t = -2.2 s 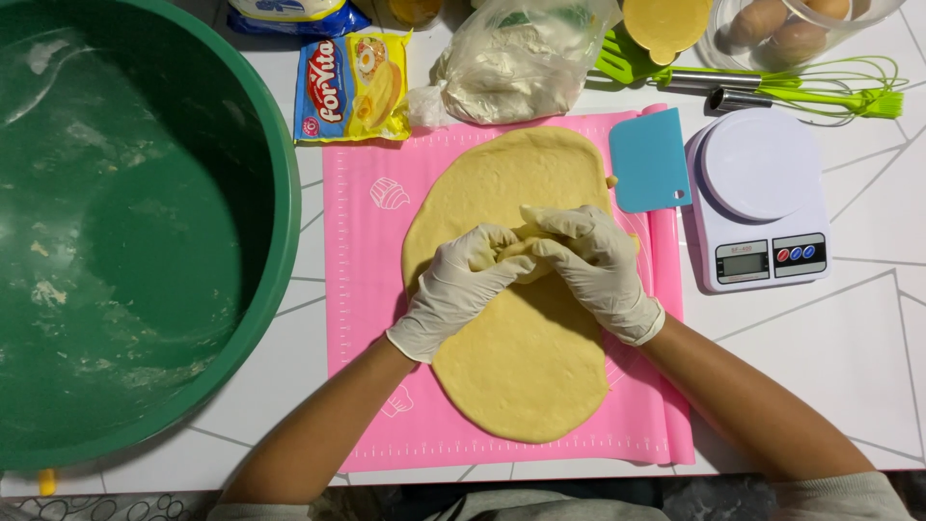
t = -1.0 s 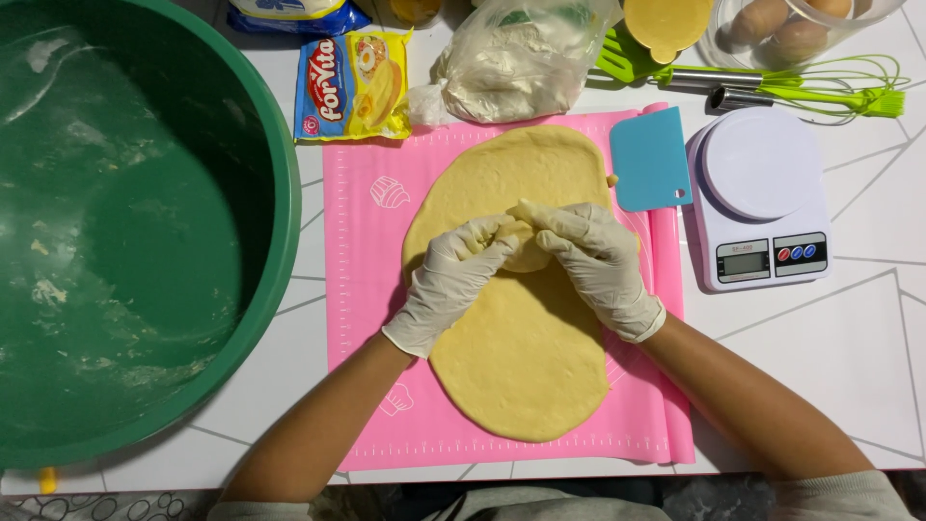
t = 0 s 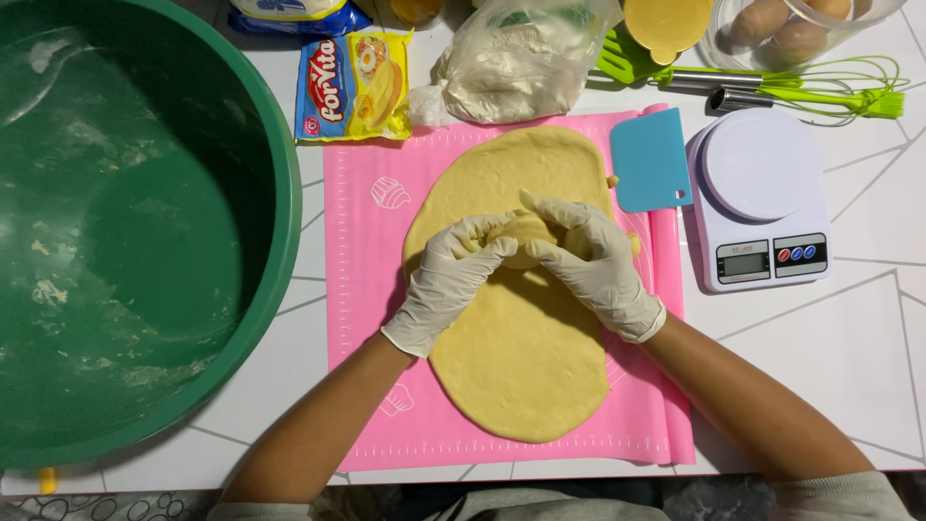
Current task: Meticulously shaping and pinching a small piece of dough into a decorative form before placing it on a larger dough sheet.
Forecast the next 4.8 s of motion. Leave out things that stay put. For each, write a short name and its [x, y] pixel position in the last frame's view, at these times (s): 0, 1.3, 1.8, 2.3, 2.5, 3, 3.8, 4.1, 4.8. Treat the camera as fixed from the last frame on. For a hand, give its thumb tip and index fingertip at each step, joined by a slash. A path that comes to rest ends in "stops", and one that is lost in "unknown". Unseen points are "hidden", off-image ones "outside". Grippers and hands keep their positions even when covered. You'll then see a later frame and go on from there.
left hand: [545, 247]/[527, 221] [535, 242]/[524, 217] [539, 242]/[527, 221] [540, 237]/[526, 217] [541, 243]/[522, 214] [544, 237]/[525, 221] [539, 256]/[529, 233] [545, 252]/[537, 233] [533, 263]/[523, 243]
right hand: [515, 247]/[532, 197] [512, 241]/[525, 205] [511, 246]/[520, 211] [518, 239]/[528, 199] [512, 241]/[523, 197] [516, 246]/[528, 202] [520, 241]/[527, 212] [525, 241]/[532, 214] [537, 234]/[537, 216]

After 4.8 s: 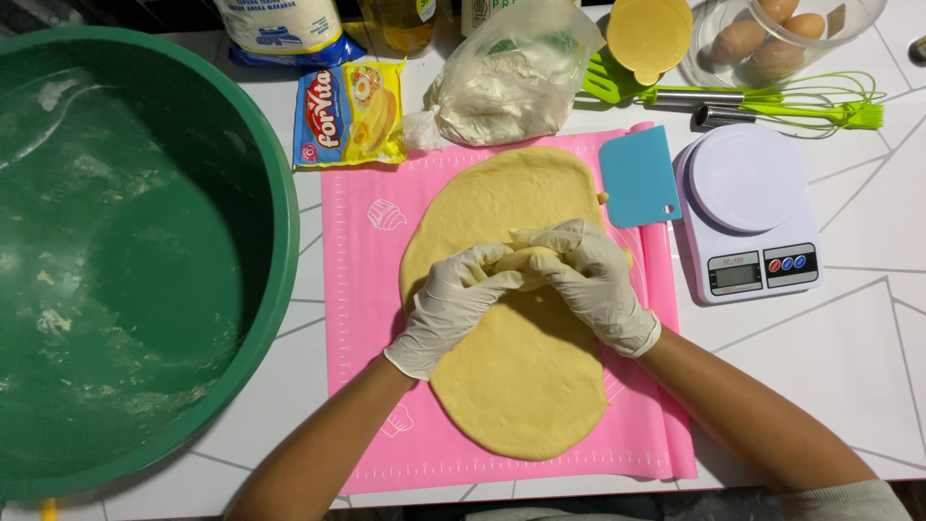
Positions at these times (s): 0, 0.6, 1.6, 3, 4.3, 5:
left hand: [526, 280]/[515, 261] [521, 275]/[515, 251] [517, 267]/[511, 261] [524, 273]/[518, 254] [526, 273]/[516, 241] [527, 268]/[523, 246]
right hand: [528, 252]/[528, 235] [502, 265]/[514, 227] [511, 267]/[507, 243] [521, 265]/[526, 221] [513, 255]/[516, 221] [533, 238]/[528, 229]

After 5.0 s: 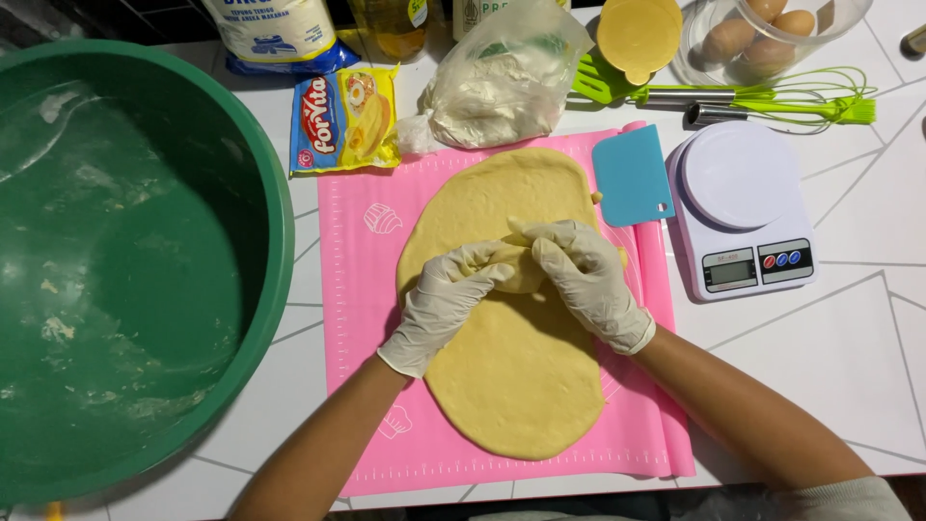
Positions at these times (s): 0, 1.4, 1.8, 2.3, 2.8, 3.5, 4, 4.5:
left hand: [520, 268]/[516, 246] [514, 250]/[509, 234] [525, 256]/[517, 237] [518, 263]/[509, 241] [508, 260]/[502, 238] [514, 268]/[500, 239] [532, 275]/[527, 255] [524, 275]/[512, 255]
right hand: [525, 238]/[521, 230] [513, 265]/[519, 219] [508, 263]/[510, 222] [512, 261]/[522, 221] [505, 267]/[506, 215] [511, 252]/[521, 219] [492, 288]/[506, 211] [500, 262]/[505, 246]

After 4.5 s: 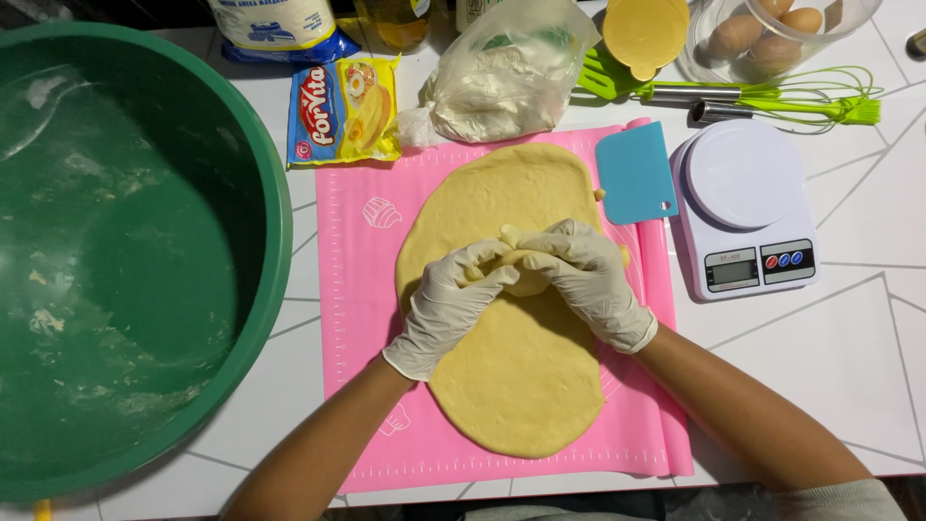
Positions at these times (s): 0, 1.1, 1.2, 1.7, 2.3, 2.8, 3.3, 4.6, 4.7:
left hand: [524, 272]/[512, 252] [541, 279]/[524, 241] [522, 263]/[512, 243] [545, 269]/[527, 241] [523, 265]/[512, 248] [507, 263]/[500, 249] [519, 266]/[512, 248] [532, 260]/[528, 243] [527, 260]/[521, 243]
right hand: [501, 259]/[506, 243] [495, 262]/[496, 226] [498, 264]/[502, 230] [493, 260]/[497, 222] [502, 261]/[500, 235] [493, 268]/[497, 231] [507, 267]/[505, 237] stops

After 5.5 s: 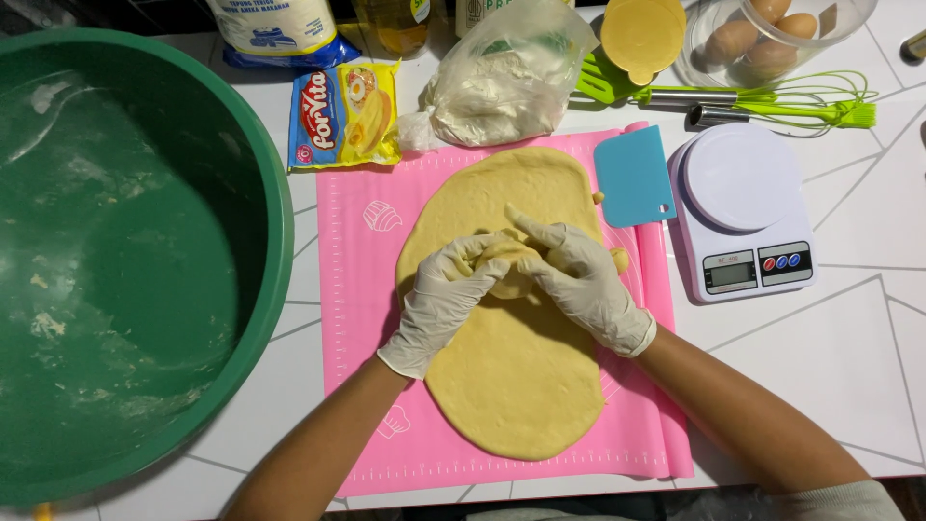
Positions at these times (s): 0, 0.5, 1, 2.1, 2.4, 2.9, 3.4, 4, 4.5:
left hand: [528, 255]/[522, 235] [531, 275]/[520, 258] [526, 262]/[516, 248] [513, 278]/[500, 253] [513, 273]/[499, 250] [517, 269]/[502, 245] [513, 259]/[500, 243] [502, 246]/[494, 218] [507, 264]/[495, 233]
right hand: [513, 265]/[517, 217] [520, 254]/[524, 237] [505, 266]/[513, 225] [506, 259]/[515, 225] [503, 263]/[509, 225] [503, 257]/[512, 221] [511, 266]/[514, 222] [518, 240]/[529, 204] [538, 231]/[544, 205]

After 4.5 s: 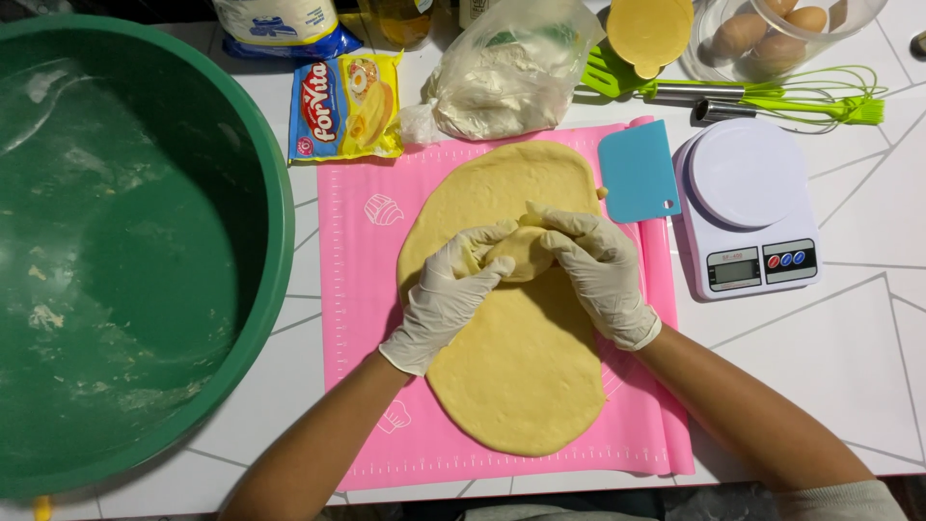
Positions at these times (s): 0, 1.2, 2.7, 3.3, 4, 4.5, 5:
small round piece of dough: [519, 253] [543, 260] [542, 312] stops
round gold cake board with tab: [648, 26] [648, 26] [688, 2] [472, 207] [465, 204] stops
left hand: [509, 259]/[498, 228] [473, 227]/[493, 205] [447, 179]/[509, 178] [411, 175]/[461, 168] [413, 187]/[460, 173] [402, 181]/[453, 160] [400, 167]/[465, 148]
right hand: [541, 225]/[547, 200] [533, 280]/[531, 253] [750, 10]/[742, 36] [540, 156]/[540, 158] [488, 78]/[491, 65] [489, 75]/[492, 59] [511, 42]/[519, 54]

